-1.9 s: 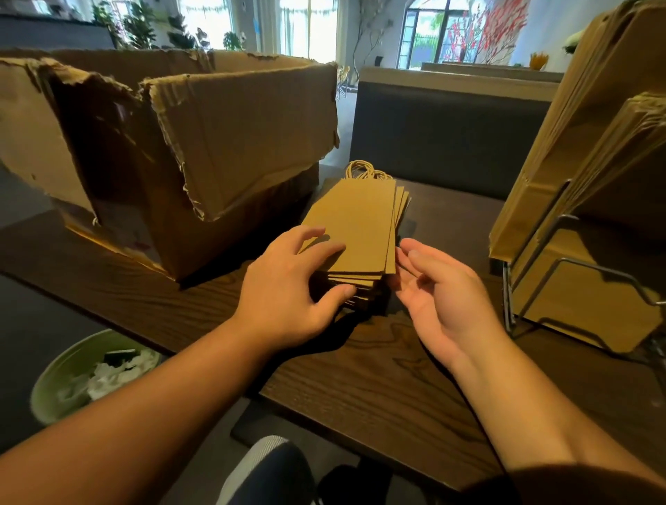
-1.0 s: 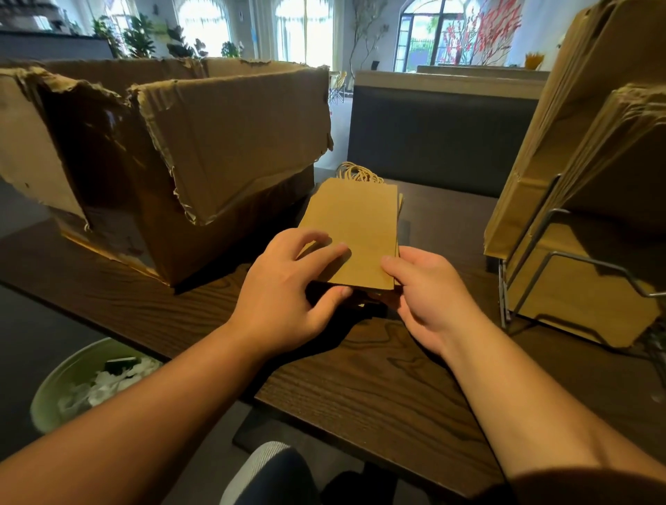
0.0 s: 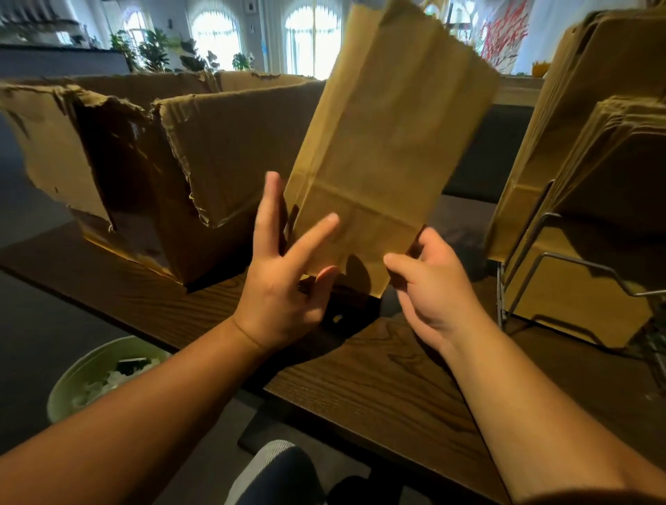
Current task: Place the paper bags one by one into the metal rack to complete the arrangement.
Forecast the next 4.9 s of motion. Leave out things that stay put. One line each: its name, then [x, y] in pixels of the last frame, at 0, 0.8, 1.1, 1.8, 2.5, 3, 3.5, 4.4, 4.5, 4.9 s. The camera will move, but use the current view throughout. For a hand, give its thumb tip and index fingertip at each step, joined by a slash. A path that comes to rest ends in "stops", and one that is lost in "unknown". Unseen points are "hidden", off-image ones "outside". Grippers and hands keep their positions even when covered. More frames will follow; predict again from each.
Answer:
bunch of brown paper bags: [387, 151] [400, 134] [521, 252] outside [644, 250] stops
bunch of brown paper bags: hidden [335, 238] [335, 238] [335, 238] [335, 238] [334, 235] [336, 233] [339, 228] [337, 228] [342, 173]
left hand: [327, 259]/[330, 214] [367, 236]/[334, 175] [459, 318]/[454, 270] [625, 149]/[616, 155] [527, 259]/[511, 206] [305, 277]/[297, 231] [270, 264]/[311, 234] [319, 264]/[333, 248] [304, 238]/[311, 218] [297, 194]/[290, 183]
right hand: [380, 256]/[381, 230] [427, 243]/[441, 210] [524, 310]/[546, 265] outside outside [372, 257]/[373, 242] [369, 246]/[369, 242] [347, 254]/[355, 248] [346, 253]/[355, 237] [359, 232]/[371, 193]

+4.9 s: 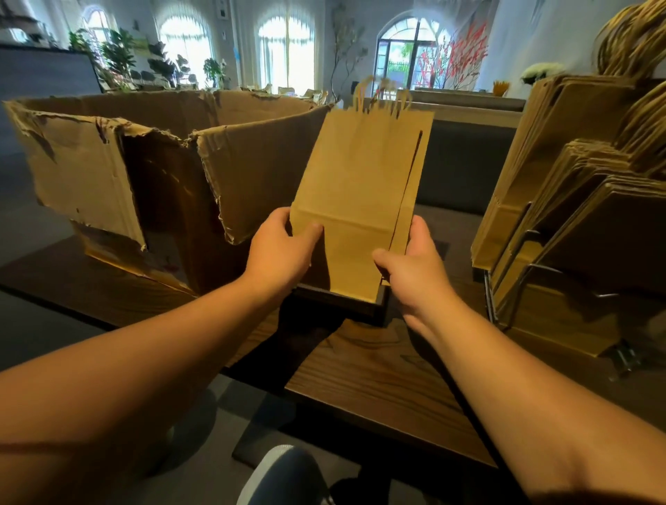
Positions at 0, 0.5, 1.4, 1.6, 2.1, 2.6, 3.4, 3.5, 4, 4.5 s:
bunch of brown paper bags: [359, 198] [485, 186] outside outside [548, 293] [548, 293] [548, 293] [548, 293] [548, 293] hidden
bunch of brown paper bags: hidden [360, 259] [360, 259] [360, 259] [360, 259] [360, 259] [354, 259] [353, 256] [394, 205] [574, 261]
left hand: [317, 215]/[308, 205] [419, 260]/[419, 235] [592, 201]/[595, 191] [567, 233]/[570, 220] [541, 276]/[516, 260] [380, 274]/[378, 246] [323, 266]/[310, 248] [324, 265]/[308, 242] [352, 285]/[286, 216] [520, 324]/[507, 289]
right hand: [373, 248]/[383, 215] [469, 276]/[486, 241] outside outside outside [436, 305]/[439, 281] [380, 285]/[385, 258] [378, 286]/[393, 250] [388, 276]/[400, 254] [571, 344]/[599, 317]

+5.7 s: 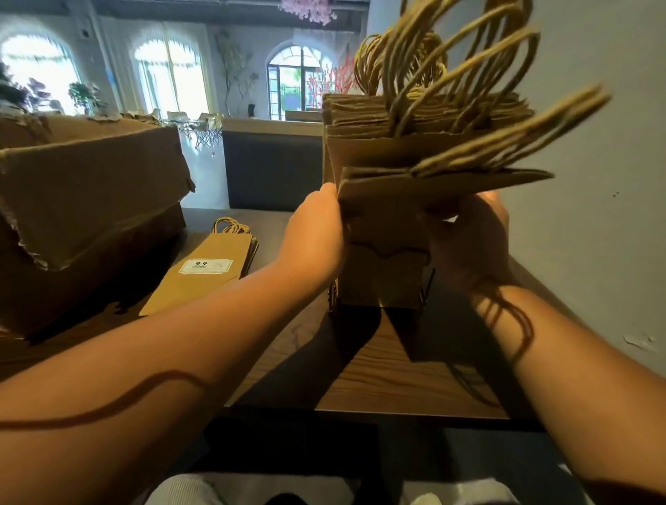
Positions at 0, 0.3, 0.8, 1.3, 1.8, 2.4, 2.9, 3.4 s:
bunch of brown paper bags: [406, 198] [406, 206] [391, 225] [398, 235] stops
bunch of paper bags with white label: [205, 271] [205, 271] [205, 271] [205, 271] [205, 271] [201, 269] [186, 242] [192, 193]
left hand: [340, 214]/[342, 207] [352, 229]/[337, 221] [356, 251]/[346, 238] [352, 259]/[328, 206] [229, 282]/[220, 256] [190, 287]/[175, 265] [179, 287]/[142, 245] [179, 268]/[144, 227]
right hand: [422, 210]/[431, 207] [425, 239]/[428, 217] [428, 251]/[433, 241] [423, 244]/[443, 271] [262, 292]/[268, 284] [233, 288]/[235, 267] [226, 279]/[245, 248] [234, 262]/[230, 234]

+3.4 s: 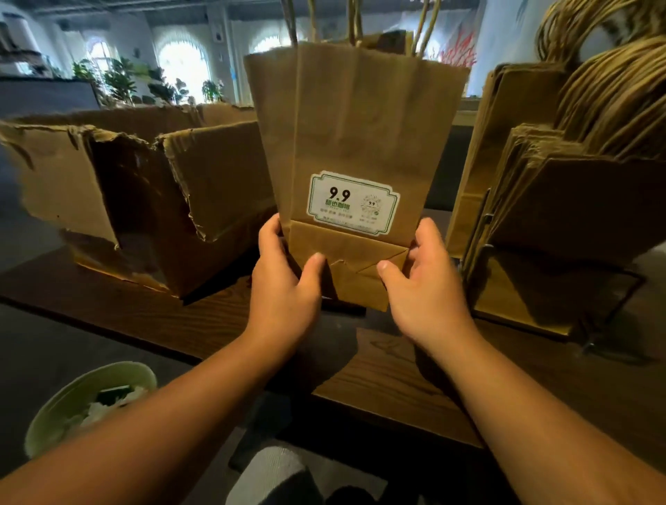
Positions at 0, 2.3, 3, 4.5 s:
bunch of paper bags with white label: [352, 177] [604, 193] [578, 234] [548, 273]
bunch of brown paper bags: hidden [358, 258] [358, 258] [336, 262]
left hand: [319, 255]/[292, 209] [511, 200]/[489, 199] [531, 218]/[525, 108] [336, 279]/[321, 252]
right hand: [375, 255]/[382, 225] [621, 238]/[634, 242] [618, 236]/outside [353, 296]/[357, 303]

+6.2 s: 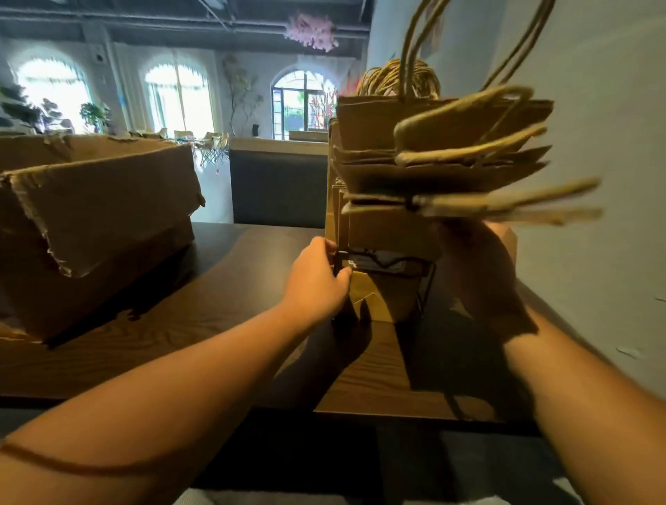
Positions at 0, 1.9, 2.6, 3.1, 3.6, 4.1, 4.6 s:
bunch of brown paper bags: [421, 187] [410, 188] [413, 196] [405, 213] [398, 225] [396, 231] [395, 238]
left hand: [351, 267]/[340, 246] [356, 251]/[355, 261] [354, 252]/[343, 249] [345, 248]/[346, 263] [354, 250]/[343, 244] [349, 233]/[341, 237] [350, 247]/[343, 253]
right hand: [437, 231]/[433, 226] [420, 228]/[428, 223] [426, 224]/[435, 209] [423, 236]/[433, 227] [418, 235]/[425, 258] [415, 233]/[423, 225] [439, 266]/[426, 254]

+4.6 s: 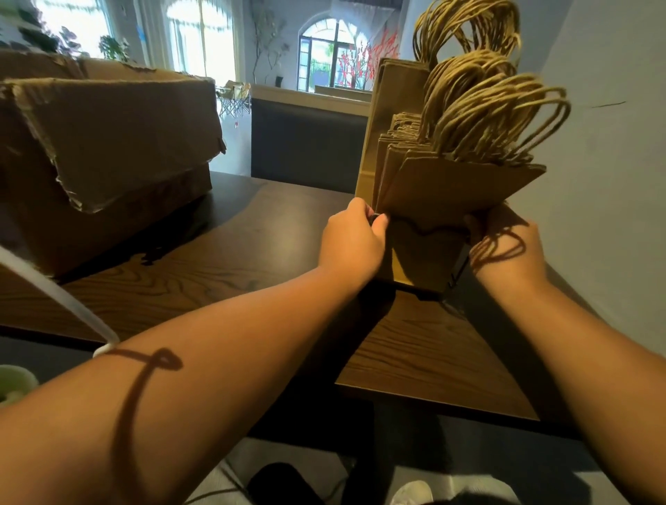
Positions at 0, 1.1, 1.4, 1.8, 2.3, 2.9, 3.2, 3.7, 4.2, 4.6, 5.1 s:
left hand: [384, 213]/[375, 218] [426, 131]/[399, 123] [373, 121]/[392, 136] [363, 75]/[360, 70] [388, 57]/[395, 57] outside/[364, 39] outside/[376, 35] [372, 35]/[399, 44] [382, 31]/[409, 53] [388, 26]/[395, 69] [369, 27]/[384, 67]
right hand: [481, 245]/[471, 229] [517, 156]/[528, 135] [554, 143]/[545, 130] [555, 90]/[564, 73] [503, 85]/[498, 71] [565, 63]/[513, 92] [551, 63]/[504, 98] [553, 41]/[500, 80] [557, 65]/[504, 94] [555, 43]/[498, 88] [558, 68]/[505, 102]

